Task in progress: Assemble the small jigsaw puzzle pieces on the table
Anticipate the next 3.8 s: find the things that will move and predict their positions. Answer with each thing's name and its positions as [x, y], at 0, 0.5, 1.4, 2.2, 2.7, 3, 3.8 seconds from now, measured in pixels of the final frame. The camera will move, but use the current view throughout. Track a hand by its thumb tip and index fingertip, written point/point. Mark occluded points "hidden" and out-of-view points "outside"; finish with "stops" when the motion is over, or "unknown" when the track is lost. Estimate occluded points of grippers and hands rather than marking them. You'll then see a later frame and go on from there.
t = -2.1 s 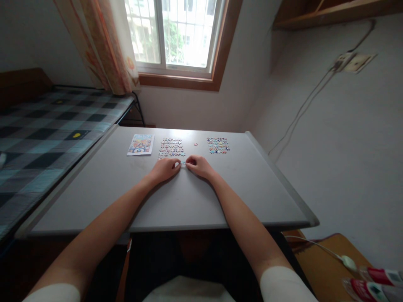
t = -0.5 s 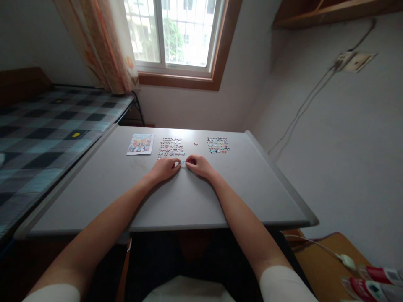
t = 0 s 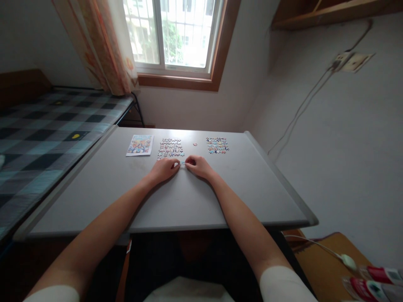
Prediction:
pale blue jigsaw piece: [183, 164] [182, 165] [168, 159] stops
orange-pink jigsaw piece: [195, 144] [195, 144] [195, 144] [195, 144] hidden hidden [197, 160]
left hand: [180, 165]/[179, 165] [170, 157]/[170, 155] [156, 152]/[153, 153] [158, 152]/[155, 154] [161, 152]/[158, 155] [180, 162]/[176, 166] [184, 169]/[180, 172]
right hand: [186, 165]/[185, 165] [186, 164]/[185, 165] [171, 166]/[170, 164] [175, 160]/[171, 154] [190, 152]/[190, 148] [193, 159]/[190, 155] [196, 160]/[197, 159]

